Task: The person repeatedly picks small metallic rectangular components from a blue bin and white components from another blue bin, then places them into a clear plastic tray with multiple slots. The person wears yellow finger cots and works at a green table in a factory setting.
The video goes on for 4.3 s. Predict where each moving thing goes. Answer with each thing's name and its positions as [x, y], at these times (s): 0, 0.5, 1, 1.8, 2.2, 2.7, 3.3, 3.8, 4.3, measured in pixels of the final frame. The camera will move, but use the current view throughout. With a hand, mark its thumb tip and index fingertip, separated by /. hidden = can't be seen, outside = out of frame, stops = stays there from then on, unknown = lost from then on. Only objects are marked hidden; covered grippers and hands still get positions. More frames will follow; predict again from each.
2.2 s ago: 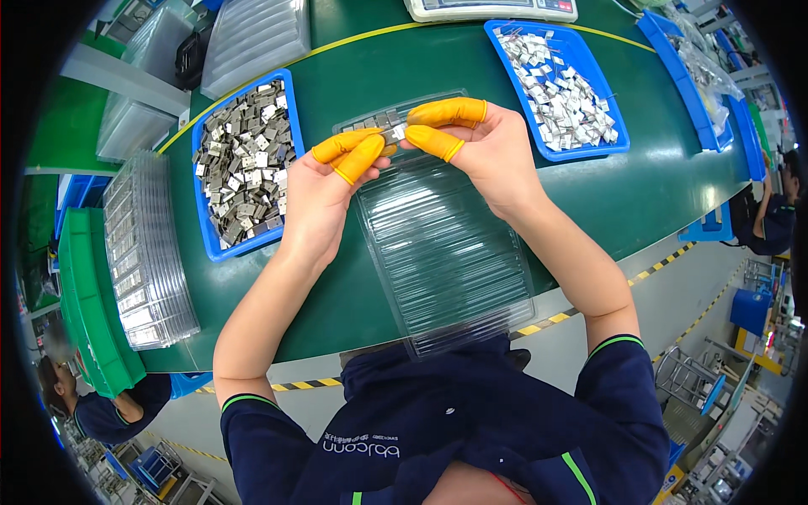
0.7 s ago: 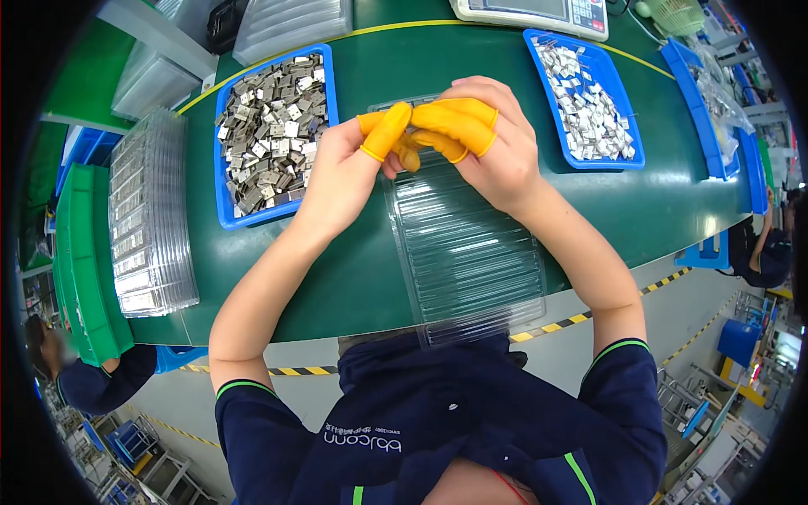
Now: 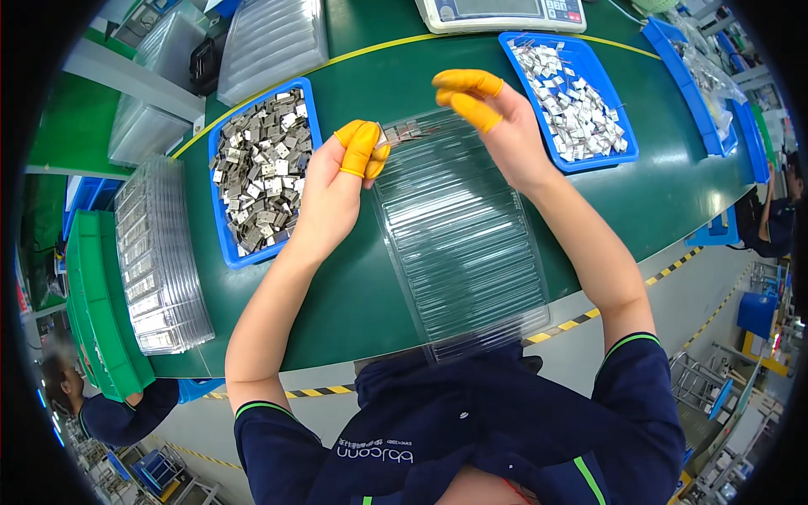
small rectangular metal shell: [381, 136] [420, 119] [427, 125] stops
small rectangular metal shell: hidden hidden hidden hidden hidden [290, 211] [286, 129] [399, 150] [406, 159]
small white wired component: hidden hidden hidden hidden hidden [550, 66] [517, 57] [416, 143] [420, 144]
left hand: [373, 133]/[388, 151] [369, 139]/[391, 140] [436, 185]/[415, 136] [480, 296]/[481, 225] [298, 210]/[289, 191] [304, 217]/[299, 197] [286, 143]/[284, 120] [394, 162]/[391, 141] unknown
right hand: [446, 110]/[435, 86] [446, 124]/[444, 113] [450, 128]/[444, 120] [555, 100]/[557, 85] [571, 87]/[571, 77] [549, 72]/[557, 64] [518, 72]/[521, 49] [435, 147]/[432, 126] [439, 151]/[435, 128]

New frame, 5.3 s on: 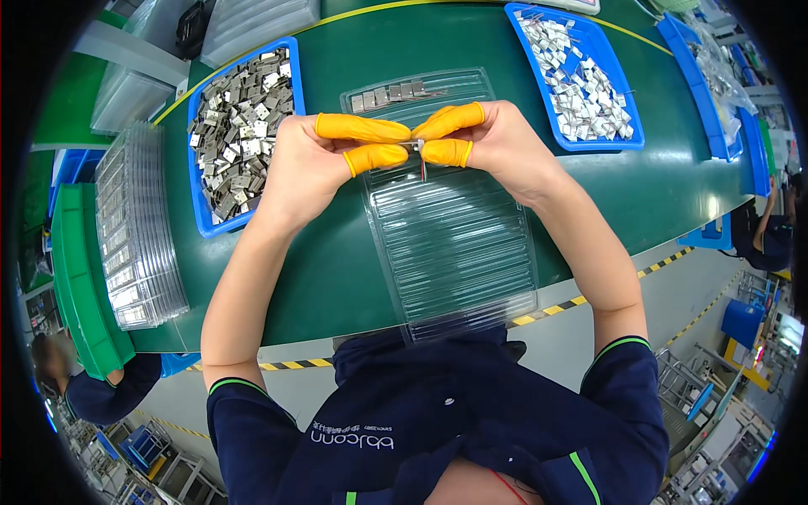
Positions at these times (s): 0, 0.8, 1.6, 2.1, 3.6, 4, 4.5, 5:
small rectangular metal shell: [410, 145] [429, 87] stops
small rectangular metal shell: hidden hidden hidden [265, 134] [429, 114] [438, 85] stops
left hand: [393, 155]/[396, 134] [328, 110]/[336, 85] [272, 165]/[267, 147] [271, 143]/[265, 124] [418, 136]/[415, 110] [294, 156]/[299, 135] [268, 178]/[262, 153] [270, 155]/[261, 140]
right hand: [426, 155]/[414, 137] [457, 94]/[454, 82] [552, 79]/[558, 69] [557, 75]/[562, 59] [446, 125]/[436, 106] [459, 88]/[458, 73] [572, 74]/[574, 58] [573, 79]/[576, 66]

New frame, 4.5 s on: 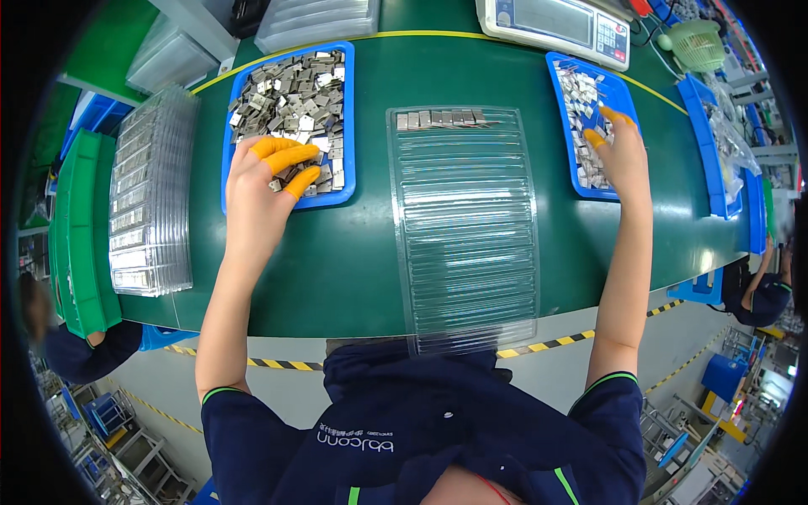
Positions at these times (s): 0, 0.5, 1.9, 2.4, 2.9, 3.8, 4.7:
small rectangular metal shell: hidden [303, 146] [381, 120] [440, 132] [455, 158] [508, 114] [484, 117]
small white wired component: hidden [591, 124] [514, 113] [480, 127] [463, 160] hidden hidden
left hand: [304, 172]/[304, 147] [308, 151]/[302, 135] [369, 125]/[370, 107] [422, 140]/[419, 118] [436, 165]/[435, 144] [441, 175]/[449, 143] unknown
right hand: [594, 125]/[597, 111] [594, 130]/[598, 118] [507, 119]/[502, 101] [484, 141]/[480, 113] [479, 170]/[484, 147] [512, 126]/[518, 114] [518, 129]/[503, 121]

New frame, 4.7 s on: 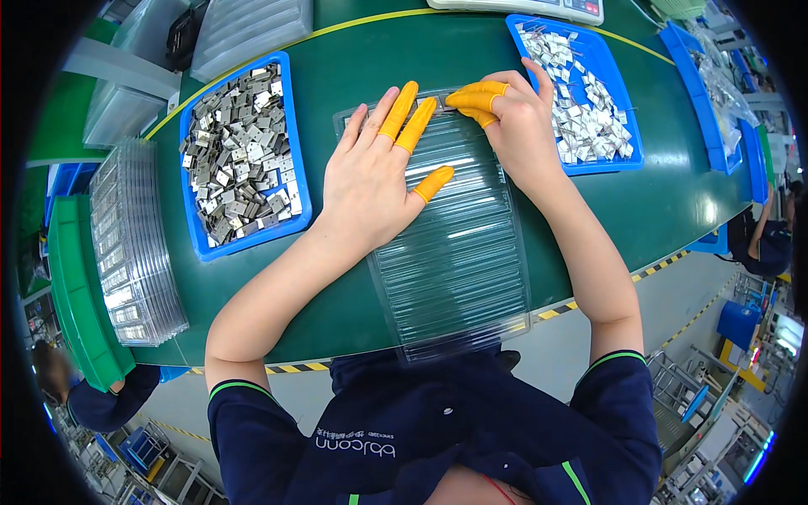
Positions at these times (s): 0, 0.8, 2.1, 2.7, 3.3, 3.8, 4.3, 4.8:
small rectangular metal shell: [444, 101] [449, 98] [461, 99] stops
small rectangular metal shell: hidden hidden [253, 166] [310, 149] [437, 119] [440, 123] [457, 163] [458, 147]
small white wired component: hidden hidden [565, 69] [525, 46] [446, 106] [448, 109] [465, 155] hidden
right hand: [487, 106]/[469, 100] [486, 107]/[468, 93] [573, 76]/[579, 65] [523, 62]/[530, 36] [475, 113]/[461, 93] [469, 114]/[463, 100] [468, 162]/[452, 119] [462, 151]/[454, 125]

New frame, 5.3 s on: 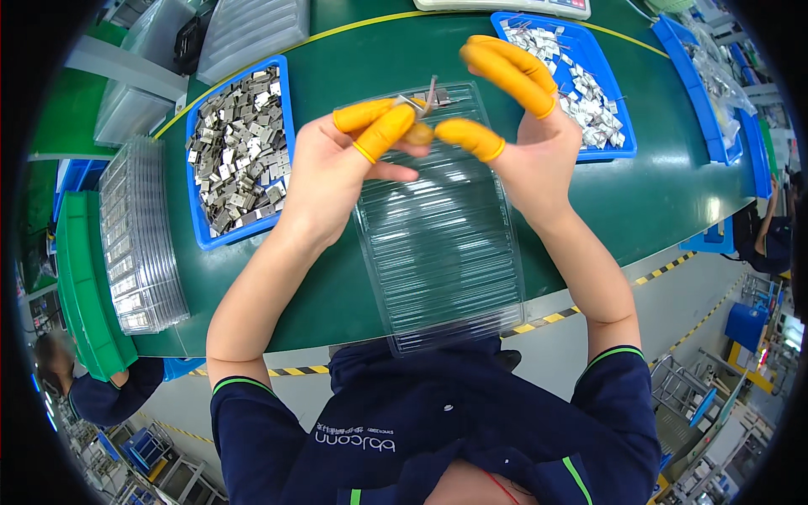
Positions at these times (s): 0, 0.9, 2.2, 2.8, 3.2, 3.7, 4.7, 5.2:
clear slotted plastic tray: [436, 217] [436, 217] [436, 217] [436, 217] [431, 204] [432, 185] [434, 198] [434, 198]
small rectangular metal shell: [414, 105] [414, 97] [456, 95] [450, 78] stops
small rectangular metal shell: hidden hidden hidden hidden hidden hidden [233, 153] [375, 170]
small white wired component: hidden hidden hidden hidden hidden hidden [568, 75] [369, 136]
left hand: [403, 113]/[418, 108] [404, 107]/[407, 100] [455, 152]/[444, 99] [459, 285]/[482, 217] [433, 345]/[474, 310] [442, 327]/[468, 289] [233, 173]/[221, 176] [360, 176]/[366, 154]
right hand: [445, 124]/[458, 78] [446, 115]/[434, 105] [482, 98]/[479, 82] [644, 106]/[602, 59] unknown

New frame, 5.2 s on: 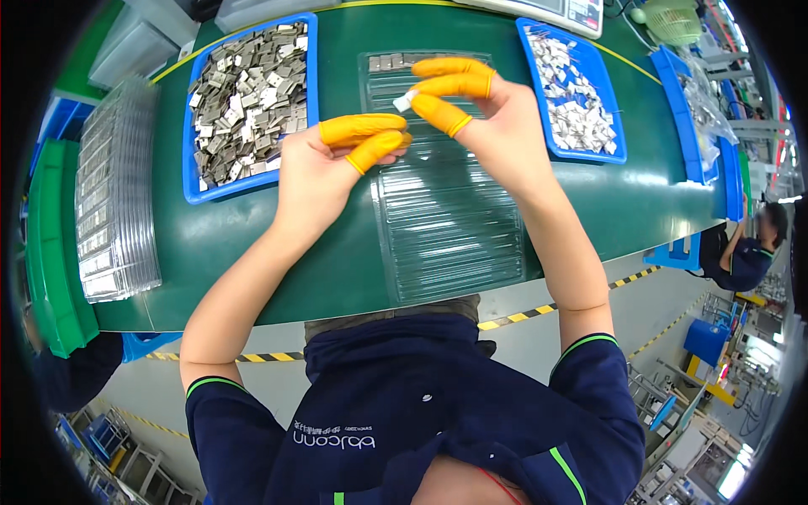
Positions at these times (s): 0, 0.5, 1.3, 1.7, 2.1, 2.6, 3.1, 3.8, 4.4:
small rectangular metal shell: [407, 134] [397, 136] [402, 150] [399, 156] [407, 77] [375, 88] stops
small white wired component: [404, 101] [411, 130] [416, 150] hidden hidden hidden hidden hidden hidden
small rectangular metal shell: hidden hidden hidden hidden hidden hidden hidden [294, 142] [316, 144]
small white wired component: hidden hidden hidden hidden hidden hidden hidden [591, 106] [580, 85]
left hand: [388, 139]/[393, 120] [383, 151]/[384, 129] [381, 159]/[381, 138] [382, 164]/[384, 142] [419, 237]/[425, 167] [408, 224]/[418, 192] [275, 156]/[273, 133] [285, 153]/[285, 134] [303, 159]/[306, 133]
right hand: [429, 104]/[428, 90] [430, 135]/[425, 120] [422, 156]/[408, 134] [409, 163]/[398, 146] [423, 86]/[428, 74] [415, 88]/[412, 72] [565, 109]/[574, 100] [598, 111]/[601, 109] [585, 105]/[586, 90]

